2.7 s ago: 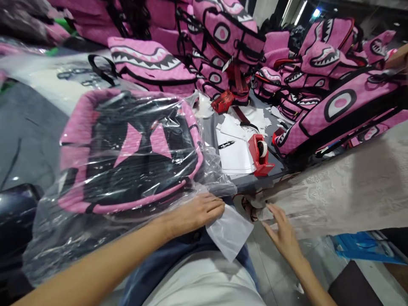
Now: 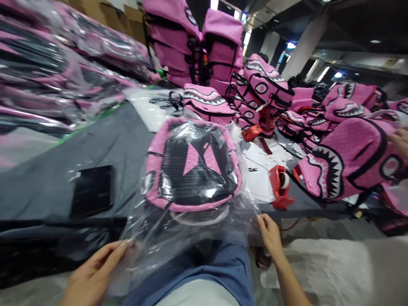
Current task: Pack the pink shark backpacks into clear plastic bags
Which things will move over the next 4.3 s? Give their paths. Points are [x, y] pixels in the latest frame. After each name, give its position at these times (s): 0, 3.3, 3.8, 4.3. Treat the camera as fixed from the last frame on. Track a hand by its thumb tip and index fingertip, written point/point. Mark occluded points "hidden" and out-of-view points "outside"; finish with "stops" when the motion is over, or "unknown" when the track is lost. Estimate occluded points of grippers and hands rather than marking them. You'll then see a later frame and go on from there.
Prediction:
right hand: [258, 216]/[257, 224] [268, 222]/[269, 214] [275, 226]/[268, 229] [268, 203]/[263, 206]

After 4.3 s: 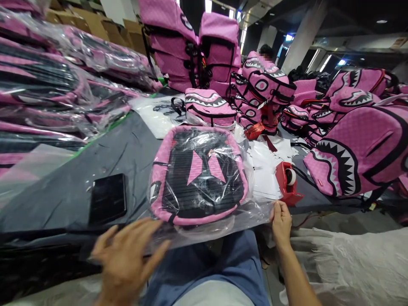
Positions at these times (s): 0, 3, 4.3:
right hand: [277, 203]/[271, 205] [309, 210]/[304, 223] [220, 214]/[229, 210]

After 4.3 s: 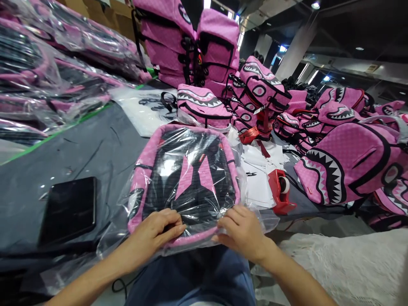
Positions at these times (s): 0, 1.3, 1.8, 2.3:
left hand: [189, 223]/[174, 238] [146, 232]/[145, 235] [147, 232]/[143, 239] [147, 230]/[140, 238]
right hand: [213, 227]/[222, 222] [263, 209]/[265, 208] [293, 193]/[292, 200] unknown

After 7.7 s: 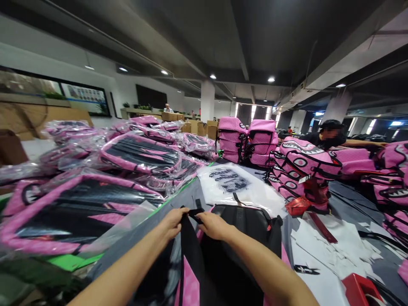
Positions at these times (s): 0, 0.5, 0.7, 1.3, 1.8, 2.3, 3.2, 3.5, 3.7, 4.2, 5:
pink shark backpack: [233, 259] [234, 250] [229, 253] [237, 262] [234, 252] [235, 257] [230, 272] [233, 262] [234, 249] [236, 250] [231, 303]
right hand: [199, 230]/[196, 222] [197, 232]/[198, 234] [195, 218]/[189, 206] [241, 296]/[242, 289] [276, 215]/[278, 221] [284, 252]/[283, 252] [255, 208]/[262, 207] [252, 219]/[254, 207] [251, 221]/[250, 210] [249, 221]/[251, 211] [254, 249]/[254, 237]

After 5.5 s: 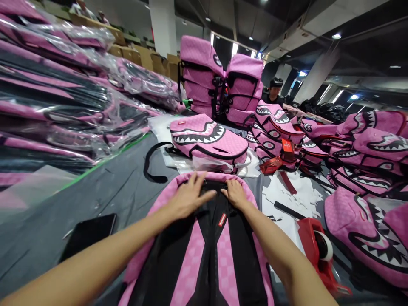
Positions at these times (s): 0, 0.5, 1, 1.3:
pink shark backpack: [204, 242] [206, 229] [201, 247] [193, 250]
left hand: [210, 191]/[208, 174] [220, 199]/[216, 182] [217, 185]/[214, 174] [220, 209]/[224, 210]
right hand: [222, 191]/[225, 184] [233, 182]/[232, 174] [217, 216]/[215, 204] [210, 221]/[207, 208]

